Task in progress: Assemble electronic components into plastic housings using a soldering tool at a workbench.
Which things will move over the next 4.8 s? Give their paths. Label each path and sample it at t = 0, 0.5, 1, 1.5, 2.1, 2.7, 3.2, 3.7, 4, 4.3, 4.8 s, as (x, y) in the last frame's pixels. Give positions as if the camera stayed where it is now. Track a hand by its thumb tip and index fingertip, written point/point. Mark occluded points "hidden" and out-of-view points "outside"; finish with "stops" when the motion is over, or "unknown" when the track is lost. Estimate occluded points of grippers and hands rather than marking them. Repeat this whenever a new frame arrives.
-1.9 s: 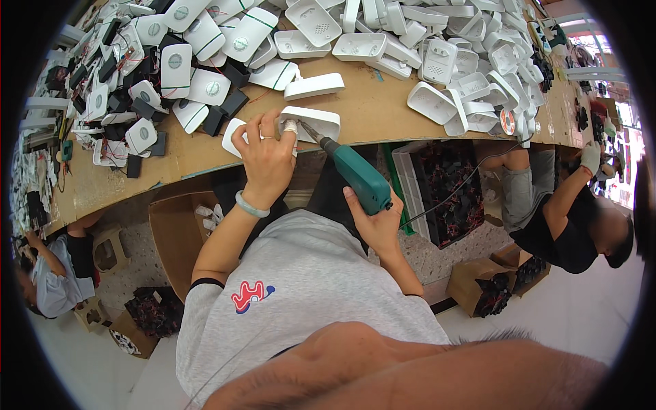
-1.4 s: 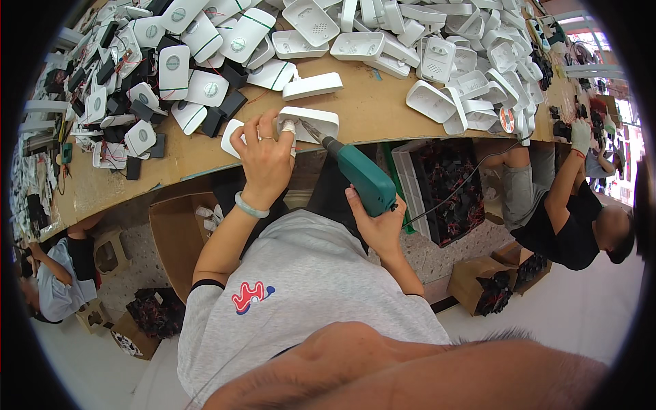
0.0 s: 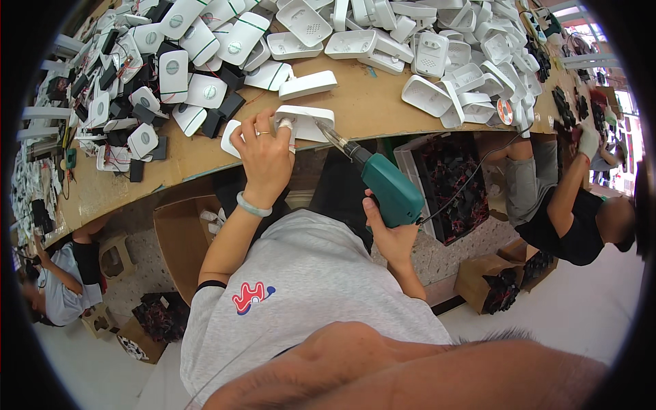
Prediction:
green soldering gun: (388, 187) (364, 176) (363, 175) (363, 175) (379, 184) (391, 190) (390, 192) (369, 179) (368, 177) (368, 177) (364, 173)
white plastic housing shell: (305, 123) (305, 123) (306, 123) (307, 123) (305, 123) (304, 121) (304, 121) (311, 117) (313, 118) stops
left hand: (282, 140)/(283, 129) (284, 139)/(283, 128) (284, 141)/(282, 131) (284, 140)/(283, 130) (285, 138)/(282, 127) (279, 152)/(280, 139) (283, 168)/(286, 157) (285, 126)/(280, 122) (290, 127)/(288, 124) (292, 125)/(291, 116) (289, 127)/(290, 116)
right hand: (365, 200)/(370, 192) (349, 192)/(357, 186) unknown

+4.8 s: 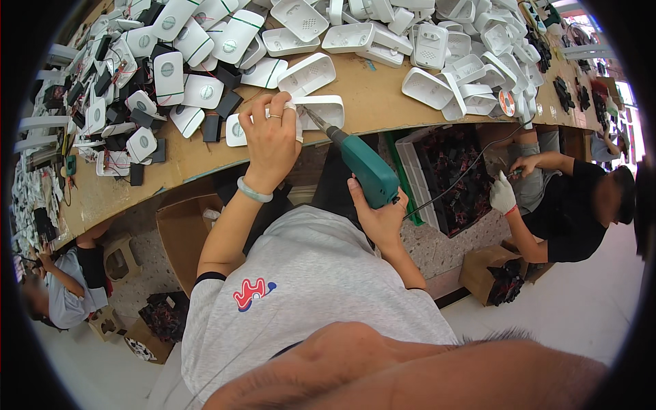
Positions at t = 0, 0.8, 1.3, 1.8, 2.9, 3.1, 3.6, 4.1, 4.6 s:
green soldering gun: (366, 168) (364, 162) (365, 164) (374, 171) (434, 177) (429, 162) (412, 155) (419, 160) (435, 165)
white plastic housing shell: (317, 113) (317, 113) (317, 114) (318, 114) (267, 175) (166, 249) (197, 249) hidden hidden
white cover with wired black battery: (241, 129) (241, 129) (241, 129) (241, 129) (221, 157) (181, 203) (213, 238) hidden hidden
left hand: (289, 123)/(289, 113) (289, 124)/(289, 114) (289, 126)/(290, 115) (290, 125)/(290, 115) (248, 179)/(240, 164) (176, 238)/(171, 219) (204, 241)/(203, 236) (199, 218)/(196, 220) (247, 99)/(247, 90)
right hand: (353, 181)/(360, 178) (350, 176)/(359, 172) (351, 178)/(361, 174) (357, 185)/(364, 180) (402, 182)/(408, 173) (398, 172)/(405, 163) (384, 169)/(391, 161) (387, 169)/(396, 158) (404, 171)/(412, 162)

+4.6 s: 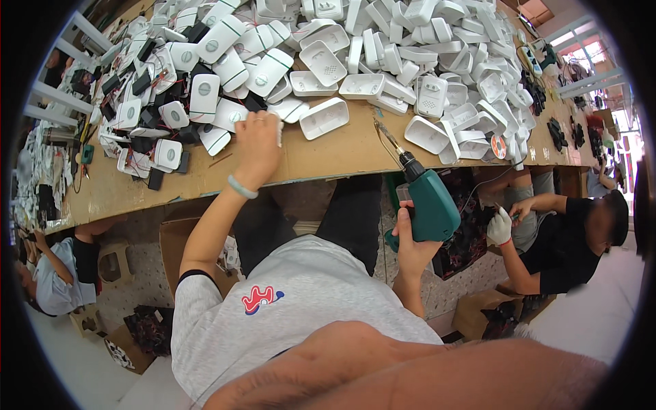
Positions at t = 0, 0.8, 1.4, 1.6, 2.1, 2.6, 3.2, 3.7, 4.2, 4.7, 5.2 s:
green soldering gun: (430, 201) (423, 199) (399, 191) (393, 190) (378, 173) (372, 166) (373, 165) (390, 177) (402, 185) (413, 188) (412, 186)
white cover with wired black battery: (288, 110) (314, 153) (319, 154) (319, 154) (319, 154) (319, 154) (319, 154) (319, 154) (319, 154) (302, 151) (301, 149)
left hand: (270, 130)/(271, 122) (307, 152)/(303, 149) (309, 145)/(303, 142) (310, 140)/(303, 139) (303, 138)/(303, 126) (303, 138)/(306, 125) (303, 136)/(307, 123) (303, 138)/(306, 126) (311, 145)/(302, 131) (309, 188)/(326, 169) (311, 176)/(325, 164)
right hand: (404, 206)/(411, 199) (396, 205)/(403, 196) (379, 202)/(383, 195) (376, 201)/(381, 192) (365, 188)/(371, 179) (362, 180)/(367, 171) (362, 180)/(369, 170) (374, 190)/(378, 184) (383, 198)/(387, 190) (391, 198)/(395, 191) (389, 196)/(393, 190)

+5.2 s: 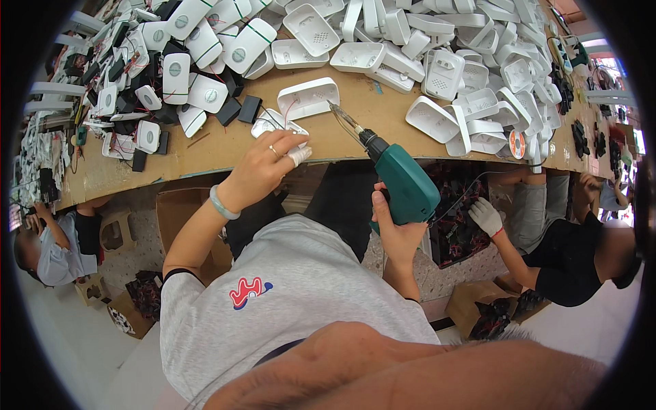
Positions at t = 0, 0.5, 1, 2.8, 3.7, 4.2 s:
green soldering gun: (405, 180) (386, 167) (373, 154) (371, 150) (402, 171) (428, 170)
white plastic housing shell: (309, 98) (310, 98) (310, 99) (312, 99) (307, 101) (173, 206)
white cover with wired black battery: (280, 129) (299, 138) (299, 138) (299, 138) (299, 138) (204, 241)
left hand: (292, 159)/(307, 147) (288, 116)/(285, 106) (289, 128)/(283, 109) (282, 117)/(284, 100) (283, 118)/(280, 106) (186, 223)/(187, 212)
right hand: (376, 191)/(382, 183) (363, 180)/(370, 171) (353, 171)/(360, 161) (353, 163)/(358, 161) (373, 182)/(378, 175) (395, 179)/(404, 170)

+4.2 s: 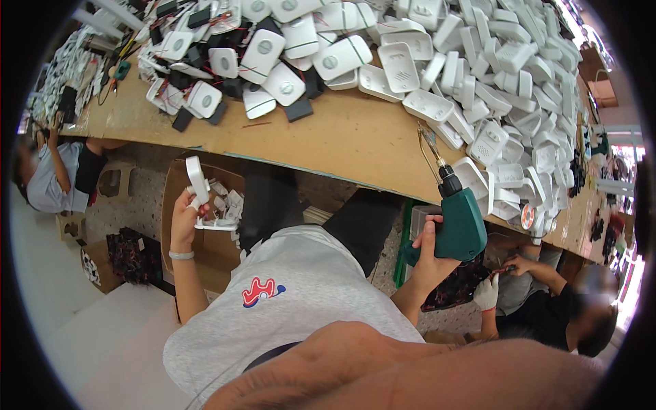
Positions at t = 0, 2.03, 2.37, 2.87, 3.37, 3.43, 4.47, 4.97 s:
green soldering gun: (459, 219) (468, 233) (471, 232) (471, 235) (472, 239) (470, 237) (421, 231) (422, 229)
white plastic housing shell: (379, 84) (379, 84) (387, 82) (387, 141) stops
white cover with wired black battery: hidden (351, 107) (340, 117) (340, 117) (340, 117) (340, 117) (329, 127) (339, 130)
left hand: (203, 200)/(208, 190) (344, 105)/(361, 96) (375, 88)/(378, 75) (367, 163)/(366, 157) (366, 94)/(351, 82) (369, 94)/(353, 82) (326, 140)/(330, 132) (357, 155)/(355, 147)
right hand: (431, 220)/(440, 214) (441, 229)/(448, 226) (443, 226)/(449, 223) unknown

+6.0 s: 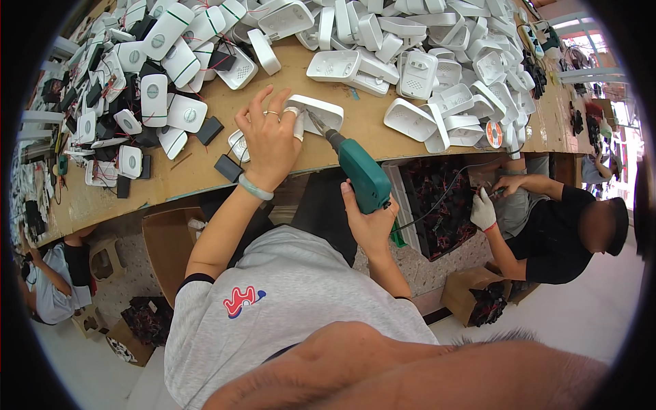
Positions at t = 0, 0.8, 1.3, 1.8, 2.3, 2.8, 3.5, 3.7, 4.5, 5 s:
green soldering gun: (362, 173) (361, 169) (359, 170) (366, 179) (374, 189) (384, 196) (375, 186) (371, 181) (361, 167) (361, 167)
white cover with wired black battery: (243, 143) (243, 143) (243, 143) (243, 143) (243, 143) (260, 131) (242, 142) stops
left hand: (288, 123)/(288, 118) (283, 125)/(289, 115) (282, 125)/(291, 114) (285, 124)/(289, 117) (286, 122)/(288, 115) (270, 137)/(264, 106) (292, 119)/(290, 110) (288, 121)/(288, 114) stops
right hand: (346, 184)/(354, 183) (344, 182)/(353, 179) (342, 183)/(352, 182) (346, 193)/(356, 188) (352, 200)/(359, 194) (358, 206)/(364, 197) (353, 197)/(359, 191) (350, 191)/(355, 188) (342, 179)/(349, 176) (343, 182)/(353, 178)

